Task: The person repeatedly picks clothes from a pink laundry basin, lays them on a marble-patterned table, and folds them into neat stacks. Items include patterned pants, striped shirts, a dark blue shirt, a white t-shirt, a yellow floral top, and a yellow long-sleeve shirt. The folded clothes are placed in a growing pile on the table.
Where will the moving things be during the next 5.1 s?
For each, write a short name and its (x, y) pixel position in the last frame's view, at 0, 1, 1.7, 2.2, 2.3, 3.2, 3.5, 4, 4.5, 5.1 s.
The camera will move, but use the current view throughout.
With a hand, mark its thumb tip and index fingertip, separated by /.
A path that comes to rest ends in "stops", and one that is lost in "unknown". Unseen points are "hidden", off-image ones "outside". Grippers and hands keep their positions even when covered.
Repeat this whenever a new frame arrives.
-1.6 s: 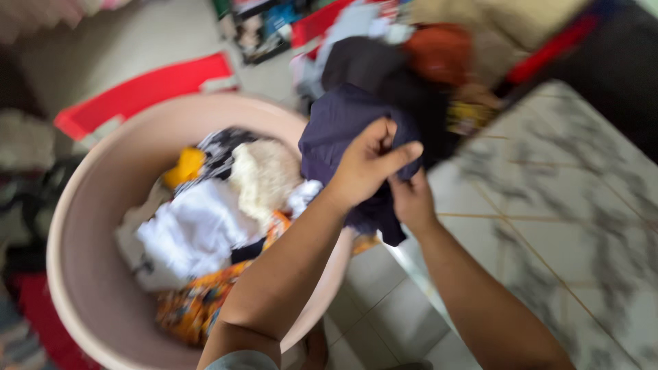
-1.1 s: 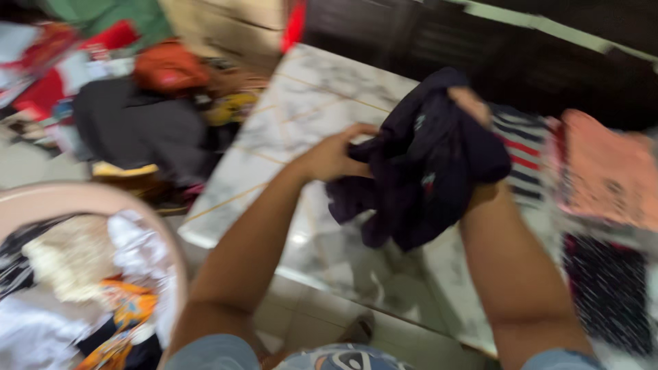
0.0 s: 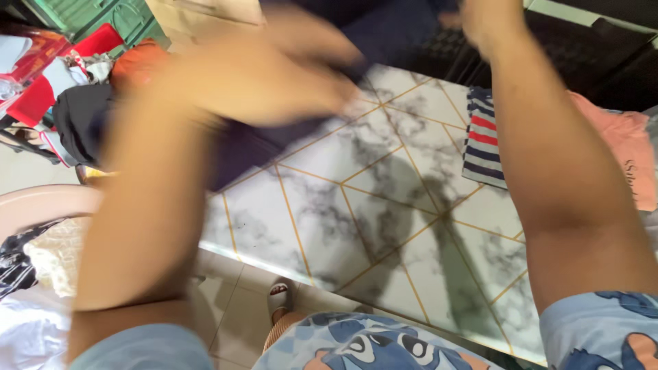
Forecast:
navy embroidered shirt: (308, 98) (397, 200) (380, 189) (359, 110) (380, 65) (363, 158) (361, 170) (361, 174) (347, 187) (348, 191)
left hand: (324, 107)/(323, 86) (318, 184)/(308, 180) (225, 105)/(252, 106) outside outside (282, 233)/(297, 218) (266, 242)/(270, 238) (279, 191)/(273, 196) (249, 209)/(240, 215) (296, 118)/(283, 118)
right hand: (447, 5)/outside (452, 241)/(462, 228) (561, 259)/(550, 246) (600, 98)/(590, 87) (635, 88)/(620, 81) (449, 255)/(448, 235) (457, 268)/(453, 256) (450, 225)/(459, 221) (446, 217)/(459, 212) (436, 166)/(440, 151)

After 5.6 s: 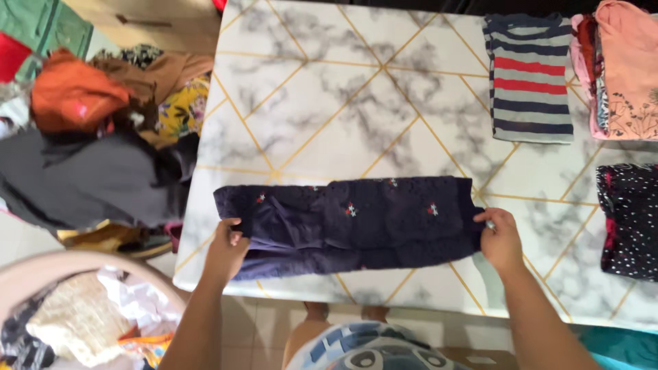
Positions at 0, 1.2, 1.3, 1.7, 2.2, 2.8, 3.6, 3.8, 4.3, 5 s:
navy embroidered shirt: (347, 226) (286, 290) (292, 282) (303, 262) (403, 194) (433, 171) (457, 103) (455, 101) (470, 117) (470, 117)
left hand: (249, 239)/(238, 224) (248, 269)/(234, 257) (251, 273)/(231, 247) (308, 278)/(285, 246) (317, 176)/(363, 166) (435, 232)/(433, 189) (449, 159)/(448, 123) (448, 156)/(445, 122) (376, 224)/(359, 193) outside
right hand: (486, 224)/(480, 215) (324, 260)/(324, 234) (350, 253)/(356, 226) (357, 251)/(350, 251) (416, 263)/(386, 228) (478, 215)/(484, 197) (491, 176)/(500, 156) (481, 183)/(494, 162) (381, 228)/(379, 199) outside

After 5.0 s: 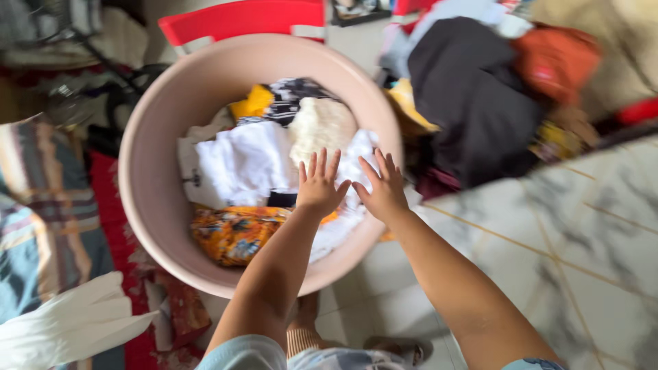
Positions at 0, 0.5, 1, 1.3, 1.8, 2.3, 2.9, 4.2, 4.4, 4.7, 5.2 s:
white lettered t-shirt: (247, 162) (247, 162) (260, 169) (338, 180) (581, 165) outside outside outside outside outside outside
left hand: (350, 183)/(337, 150) (254, 171)/(251, 145) (291, 165)/(286, 158) (397, 137)/(405, 135) unknown
right hand: (355, 186)/(361, 159) (287, 169)/(287, 148) (290, 181)/(297, 155) (360, 197)/(362, 180) outside outside unknown

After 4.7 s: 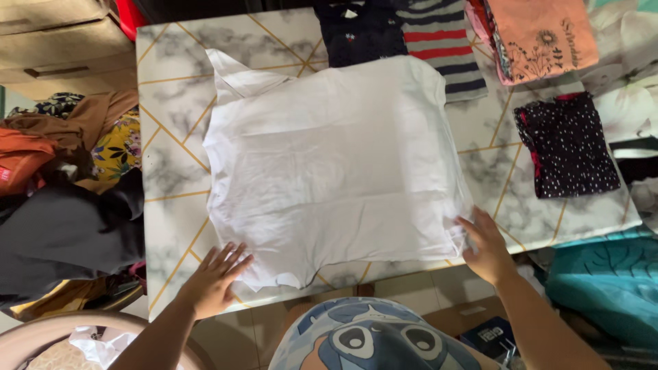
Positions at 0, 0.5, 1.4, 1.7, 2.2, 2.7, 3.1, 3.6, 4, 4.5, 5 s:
white lettered t-shirt: (334, 173) (342, 196) (325, 195) (326, 194) (317, 240) (291, 102) (314, 187) (327, 209) (323, 203) (325, 199) (343, 190)
left hand: (229, 290)/(254, 251) (232, 299)/(240, 284) (210, 265)/(192, 268) (218, 259)/(201, 261) (69, 221)/(70, 217) outside (189, 256)/(174, 257) (218, 232)/(214, 217) (232, 208)/(235, 200) (238, 233)/(238, 231) (231, 154)/(214, 155)
right hand: (467, 244)/(458, 220) (484, 266)/(482, 258) (450, 200)/(468, 197) (446, 210)/(466, 212) (544, 166)/(544, 138) (581, 59)/(580, 59) (461, 201)/(461, 194) (367, 190)/(362, 187) (284, 202)/(285, 186) (365, 198)/(356, 195) (426, 125)/(413, 112)

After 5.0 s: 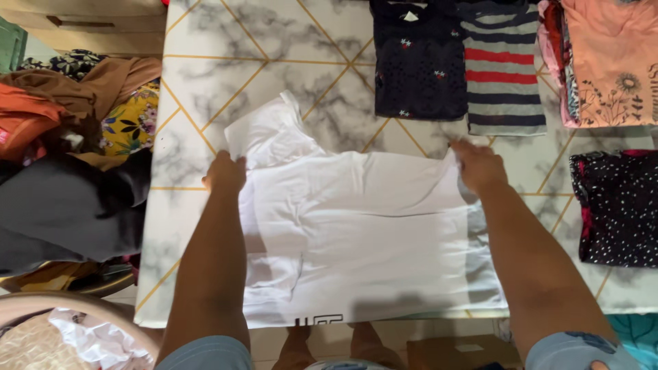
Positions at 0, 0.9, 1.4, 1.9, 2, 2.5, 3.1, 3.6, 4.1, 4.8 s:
white lettered t-shirt: (365, 226) (360, 250) (352, 267) (275, 287) (258, 304) (256, 279) (408, 249) (552, 30) (510, 56) (570, 82)
left hand: (244, 157)/(225, 155) (205, 219)/(205, 196) (217, 267)/(205, 250) (185, 268)/(185, 255) (196, 266)/(197, 252) (258, 271)/(244, 240) (345, 209)/(371, 215) (491, 6)/outside (449, 58)/(442, 36) (426, 141)/(438, 115)
right hand: (467, 162)/(455, 143) (514, 224)/(516, 221) (479, 235)/(496, 233) (275, 268)/(280, 234) (267, 274)/(270, 243) (331, 262)/(345, 238) (422, 234)/(400, 210) (580, 103)/(540, 89) (512, 122)/(497, 109) (449, 161)/(445, 144)

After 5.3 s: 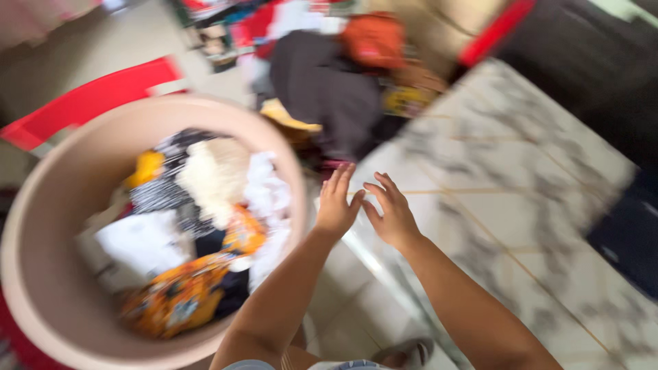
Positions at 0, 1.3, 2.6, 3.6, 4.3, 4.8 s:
orange-yellow floral garment: (185, 288) (143, 296) outside (600, 298) (575, 293) (545, 289)
left hand: (363, 193)/(351, 165) (148, 303)/(134, 301) outside (464, 266)/(468, 249) (448, 217)/(437, 204) (440, 225)/(432, 193)
right hand: (364, 205)/(366, 185) (147, 268)/(151, 230) outside outside outside outside

